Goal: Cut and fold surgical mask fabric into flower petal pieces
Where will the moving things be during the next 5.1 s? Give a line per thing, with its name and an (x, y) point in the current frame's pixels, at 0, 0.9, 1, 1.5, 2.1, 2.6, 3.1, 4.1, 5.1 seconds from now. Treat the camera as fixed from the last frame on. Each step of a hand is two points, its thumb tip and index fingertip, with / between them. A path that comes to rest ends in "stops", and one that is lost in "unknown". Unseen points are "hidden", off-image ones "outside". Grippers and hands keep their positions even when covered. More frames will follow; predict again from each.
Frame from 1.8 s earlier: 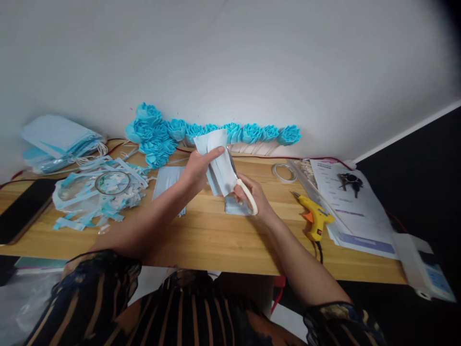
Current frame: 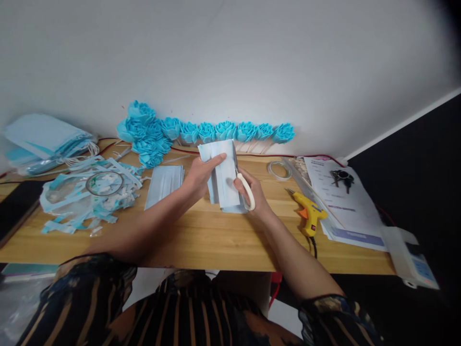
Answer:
white-handled scissors: (239, 175) (240, 175) (240, 174) (239, 174) (239, 174) (239, 175) (237, 176) (264, 161) (259, 165)
light blue surgical mask: (220, 170) (222, 171) (222, 170) (221, 170) (220, 170) (218, 169) (213, 168) (219, 177) (220, 157)
left hand: (229, 153)/(224, 156) (228, 153)/(224, 156) (228, 153)/(224, 155) (227, 154)/(224, 156) (227, 153)/(223, 156) (226, 151)/(222, 154) (222, 147)/(214, 150) (233, 163)/(224, 163) (205, 145)/(200, 145)
right hand: (233, 178)/(224, 171) (232, 178)/(226, 178) (233, 178)/(226, 177) (231, 178)/(228, 180) (229, 179)/(226, 177) (227, 179)/(225, 177) (230, 180)/(223, 170) (248, 168)/(252, 154) (245, 171)/(248, 157)

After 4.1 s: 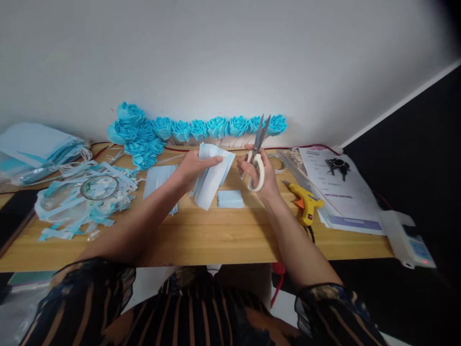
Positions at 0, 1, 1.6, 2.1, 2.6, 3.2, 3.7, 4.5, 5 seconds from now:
white-handled scissors: (255, 154) (252, 158) (247, 161) (247, 160) (243, 161) (225, 173) (232, 170) stops
light blue surgical mask: (212, 173) (212, 153) (210, 156) (200, 152) (185, 147) (187, 137) (196, 144) stops
left hand: (225, 157)/(216, 158) (195, 141)/(191, 143) (214, 160)/(217, 154) (218, 149)/(224, 148) (201, 140)/(209, 138) (201, 125)/(210, 127) (212, 135)/(221, 139) (218, 142)/(226, 143) (221, 143)/(234, 144)
right hand: (240, 162)/(244, 148) (238, 165)/(241, 151) (233, 167)/(238, 153) (230, 169)/(236, 146) (232, 165)/(233, 153) (219, 178)/(212, 173) (223, 174)/(219, 167) stops

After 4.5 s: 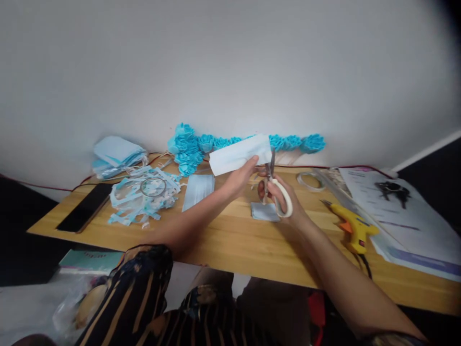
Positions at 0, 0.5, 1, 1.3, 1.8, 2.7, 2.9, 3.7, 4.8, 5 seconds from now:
left hand: (261, 155)/(267, 157) (264, 156)/(275, 158) (269, 160)/(279, 161) (266, 162)/(280, 161) (268, 161)/(279, 163) (269, 160)/(280, 161) (269, 161)/(279, 160) (259, 155)/(251, 144) (260, 156)/(252, 150) (263, 158)/(254, 156)

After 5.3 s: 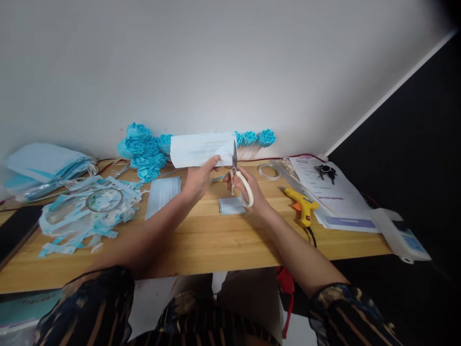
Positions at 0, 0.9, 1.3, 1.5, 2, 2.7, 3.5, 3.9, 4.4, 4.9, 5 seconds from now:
left hand: (221, 155)/(213, 157) (224, 161)/(218, 166) (225, 161)/(217, 166) (225, 161)/(217, 166) (224, 161)/(218, 166) (221, 155)/(215, 151) (220, 152)/(210, 139) (226, 157)/(214, 138) (227, 160)/(218, 142) (227, 161)/(218, 147) (228, 161)/(219, 146)
right hand: (231, 176)/(225, 171) (235, 173)/(230, 177) (235, 173)/(233, 180) (234, 173)/(234, 181) (233, 173)/(235, 183) (230, 174)/(234, 182) (232, 175)/(229, 178) (234, 174)/(229, 178) (236, 171)/(233, 176) (237, 171)/(235, 180) (237, 171)/(236, 180)

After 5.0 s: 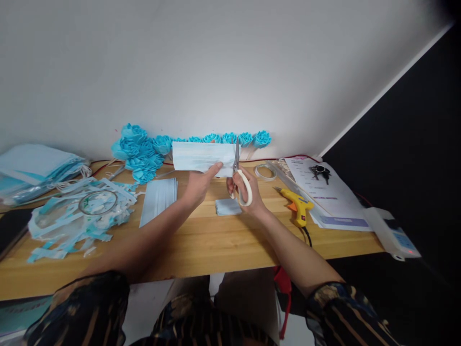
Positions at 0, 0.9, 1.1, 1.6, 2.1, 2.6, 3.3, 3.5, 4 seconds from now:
white-handled scissors: (237, 170) (238, 171) (234, 171) (220, 187) (245, 163) (246, 167) (249, 163) (251, 164) (255, 161)
light blue surgical mask: (205, 158) (205, 157) (199, 151) (180, 139) (217, 160) (219, 160) (222, 162) stops
left hand: (223, 162)/(215, 147) (220, 159)/(213, 149) (211, 151)/(206, 147) (190, 138)/(183, 136) (224, 168)/(219, 159) (211, 149)/(209, 157) (217, 155)/(212, 164) (218, 155)/(213, 164) (212, 150)/(209, 157)
right hand: (233, 172)/(232, 181) (230, 172)/(232, 182) (228, 173)/(225, 173) (222, 193)/(210, 193) (232, 171)/(236, 158) (229, 173)/(237, 160) (238, 164)/(240, 158) (234, 169)/(241, 166) (240, 166)/(247, 159)

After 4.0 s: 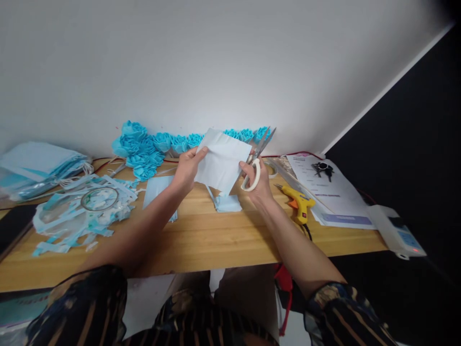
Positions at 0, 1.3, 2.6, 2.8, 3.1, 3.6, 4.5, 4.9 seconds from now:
white-handled scissors: (255, 158) (242, 165) (248, 162) (249, 161) (246, 162) (242, 164) stops
light blue surgical mask: (222, 161) (213, 160) (224, 146) (223, 147) (227, 151) (224, 153) (218, 155) (213, 152)
left hand: (211, 147)/(208, 153) (203, 139)/(203, 144) (205, 147)/(204, 144) (208, 150)/(209, 147) (211, 145)/(212, 157) (216, 155)/(216, 151) (221, 159)/(218, 152) (222, 162)/(221, 157)
right hand: (239, 162)/(247, 156) (229, 170)/(232, 161) (234, 166)/(240, 158) (235, 166)/(241, 156) (230, 168)/(237, 156) (227, 169)/(234, 158) (225, 171)/(231, 159) (224, 171)/(229, 159)

